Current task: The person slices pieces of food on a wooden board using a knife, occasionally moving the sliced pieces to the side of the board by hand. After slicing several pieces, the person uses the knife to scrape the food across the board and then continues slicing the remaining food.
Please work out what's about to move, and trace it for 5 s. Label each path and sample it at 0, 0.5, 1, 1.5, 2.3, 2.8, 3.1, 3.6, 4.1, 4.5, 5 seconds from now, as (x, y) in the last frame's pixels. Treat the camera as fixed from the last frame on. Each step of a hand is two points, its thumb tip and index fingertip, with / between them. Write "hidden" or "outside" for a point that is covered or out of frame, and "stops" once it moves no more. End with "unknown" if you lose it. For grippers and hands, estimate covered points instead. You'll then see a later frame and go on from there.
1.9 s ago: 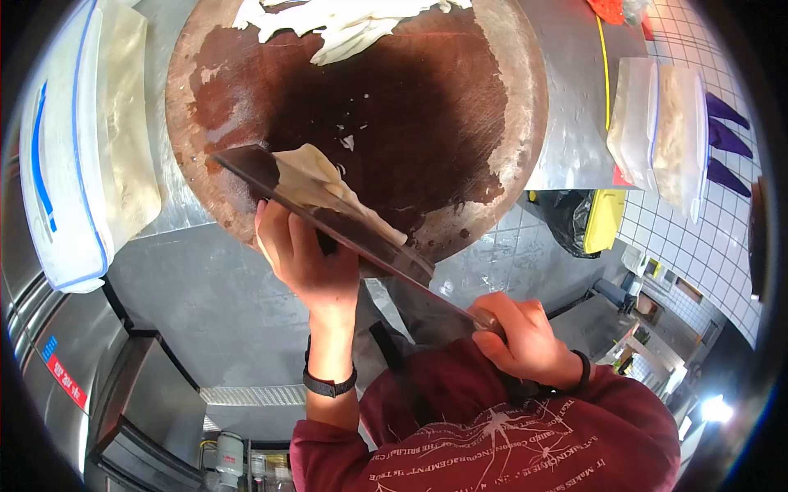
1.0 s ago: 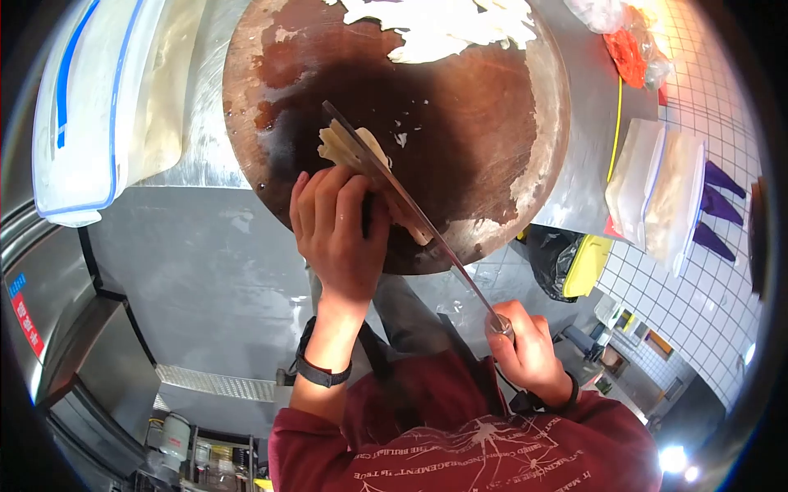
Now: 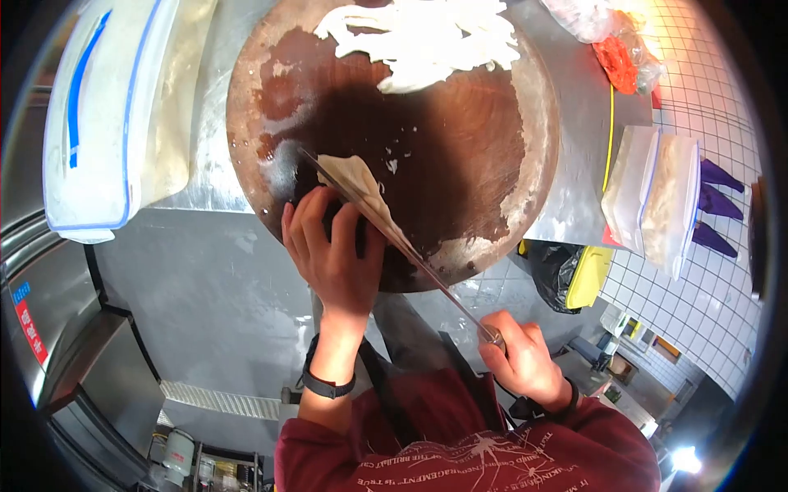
steel cleaver: (392, 236) (374, 215) (384, 228) (381, 217) (381, 231) (378, 237) (362, 200) (385, 225) (429, 269) (523, 249) (573, 242)
pale webbed poultry foot: (361, 191) (360, 190) (364, 191) (367, 191) (378, 194) (376, 194) (373, 197) (375, 198) (355, 225) (380, 205) (399, 205)
left hand: (368, 220)/(358, 207) (364, 219)/(355, 205) (363, 219)/(358, 207) (363, 223)/(351, 206) (391, 228)/(347, 197) (370, 223)/(350, 191) (363, 224)/(351, 200) (363, 217)/(355, 207) (329, 223)/(322, 215) (321, 213)/(288, 192) (406, 201)/(370, 178)
right hand: (478, 349)/(482, 331) (467, 338)/(474, 323) (466, 349)/(472, 335) (456, 342)/(463, 325) (450, 343)/(456, 331) (448, 348)/(459, 334) (429, 316)/(446, 302) (449, 334)/(460, 324) (493, 366)/(498, 358) (550, 356)/(546, 357) (568, 333)/(560, 332)

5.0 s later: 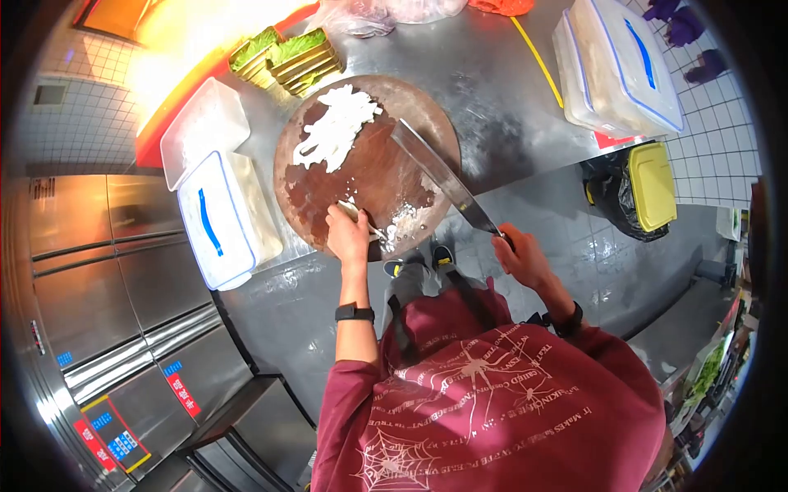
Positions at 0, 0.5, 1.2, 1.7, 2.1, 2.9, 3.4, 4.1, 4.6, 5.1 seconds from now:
steel cleaver: (446, 180) (439, 175) (429, 169) (435, 173) (436, 173) (432, 175) (429, 173) (386, 201) stops
pale webbed poultry foot: (356, 215) (328, 209) (304, 204) (296, 191) stops
pale webbed poultry foot: hidden hidden hidden (331, 128) (341, 143) (365, 208) (361, 203) (365, 206) stops
left hand: (360, 212)/(339, 210) (306, 197)/(294, 192) (303, 196)/(290, 182) (343, 142)/(336, 130) (340, 156)/(342, 163) (364, 227)/(357, 233) (381, 227)/(370, 226) (366, 224)/(362, 213) (389, 229)/(363, 208) (388, 231)/(365, 210)
right hand: (495, 240)/(498, 243) (484, 234)/(490, 238) (468, 228)/(476, 233) (467, 227)/(474, 229) (470, 226)/(476, 230) (475, 226)/(477, 230) (477, 230)/(475, 229) (436, 245)/(437, 244) (431, 253)/(435, 244) (428, 251)/(434, 249)

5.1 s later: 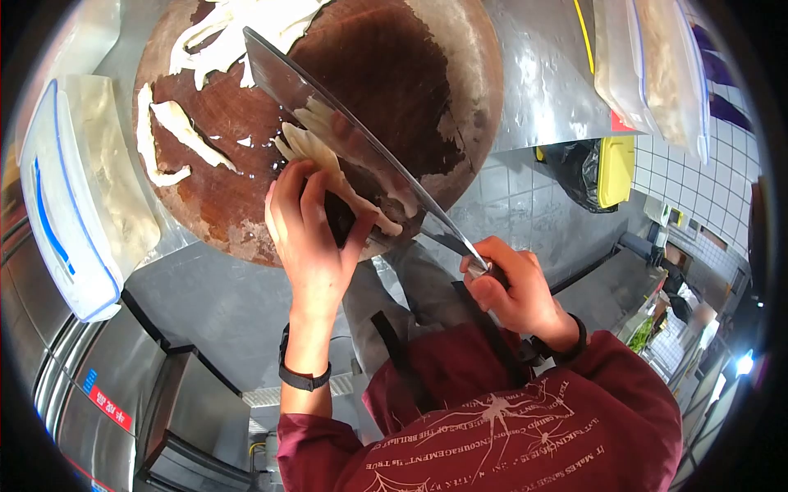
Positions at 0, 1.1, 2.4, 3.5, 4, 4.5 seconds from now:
steel cleaver: (363, 148) (330, 158) (339, 210) (358, 210) (353, 225) (368, 209)
left hand: (363, 214)/(323, 174) (354, 221)/(321, 175) (343, 219)/(311, 184) (344, 212)/(320, 184) (342, 217)/(307, 185) (343, 212)/(323, 190)
right hand: (469, 277)/(468, 266) (444, 296)/(442, 271) (447, 314)/(452, 287) (454, 319)/(460, 294) (458, 327)/(463, 306) (460, 319)/(463, 296)

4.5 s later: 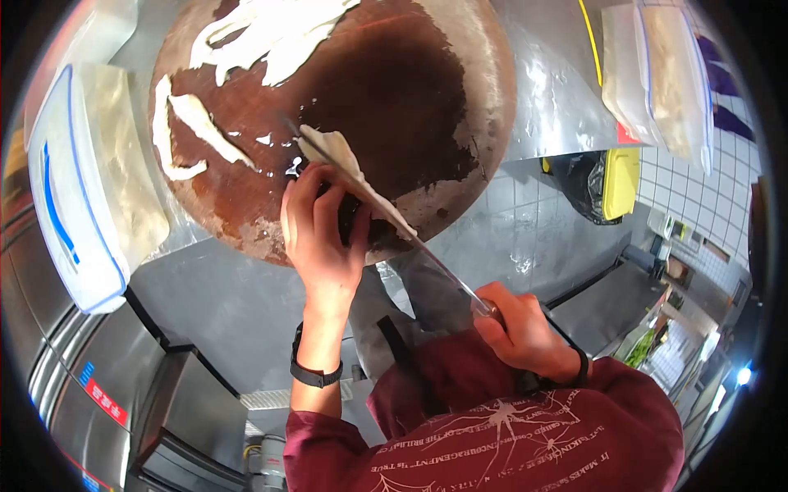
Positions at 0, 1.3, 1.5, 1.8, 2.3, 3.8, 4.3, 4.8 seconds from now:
steel cleaver: (384, 212) (391, 206) (392, 197) (386, 202) (382, 219) (364, 180) (384, 196) (359, 212)
left hand: (359, 214)/(342, 191) (348, 193)/(343, 187) (346, 195)/(339, 189) (348, 195)/(342, 188) (345, 197)/(341, 190) (343, 196)/(340, 191) (344, 197)/(342, 190) (373, 233)/(326, 177)
right hand: (471, 323)/(475, 300) (471, 314)/(474, 296) (471, 316)/(474, 295) (468, 322)/(472, 299) (467, 325)/(472, 302) (455, 303)/(462, 284) (461, 321)/(467, 302) (456, 327)/(461, 304)

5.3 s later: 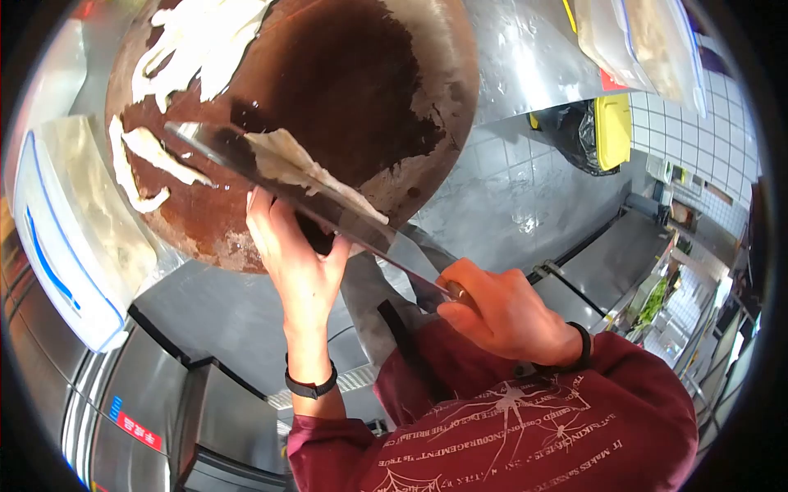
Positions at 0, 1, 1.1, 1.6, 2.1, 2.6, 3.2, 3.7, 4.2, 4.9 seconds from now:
steel cleaver: (323, 207) (344, 210) (349, 207) (354, 170) (331, 215) (338, 206) (339, 177) (318, 189) (302, 183) (338, 201)
pale webbed poultry foot: (305, 169) (295, 177) (296, 181) (280, 179) (298, 172) (293, 175) (279, 166) (300, 175) (306, 171) (311, 183)
left hand: (341, 226)/(292, 188) (321, 202)/(293, 189) (320, 198)/(294, 188) (316, 194)/(295, 190) (330, 205)/(276, 175) (319, 202)/(298, 184) (316, 203)/(300, 188) (316, 198)/(302, 192) (313, 198)/(300, 188) (311, 198)/(296, 194)
right hand: (438, 310)/(449, 287) (452, 308)/(457, 286) (451, 307)/(455, 284) (455, 305)/(459, 282) (445, 310)/(450, 290) (447, 310)/(454, 289) (444, 298)/(453, 277) (428, 292)/(440, 273) (407, 280)/(421, 261) (450, 290)/(461, 271)

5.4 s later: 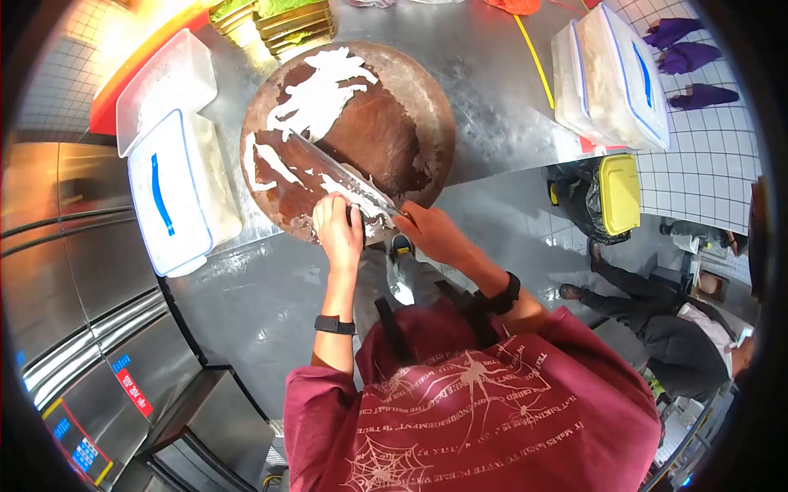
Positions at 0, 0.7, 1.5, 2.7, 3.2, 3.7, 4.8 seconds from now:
steel cleaver: (347, 176) (399, 190) (449, 164) (442, 166) (445, 176) (405, 197) (415, 176)
pale webbed poultry foot: (352, 196) (352, 190) (275, 173) (261, 155) stops
pale webbed poultry foot: hidden hidden hidden (322, 108) (332, 134) (366, 203) (364, 200)
left hand: (354, 209)/(348, 204) (347, 197)/(332, 202) (269, 172)/(261, 169) (309, 121)/(309, 102) (330, 145)/(335, 154) (378, 218)/(386, 235) (379, 237)/(365, 213)
right hand: (395, 219)/(406, 219) (462, 251)/(464, 251) (490, 237)/(492, 239) (475, 235)/(479, 239) (477, 246)/(481, 246) (456, 251)/(462, 249) (458, 242)/(461, 244)

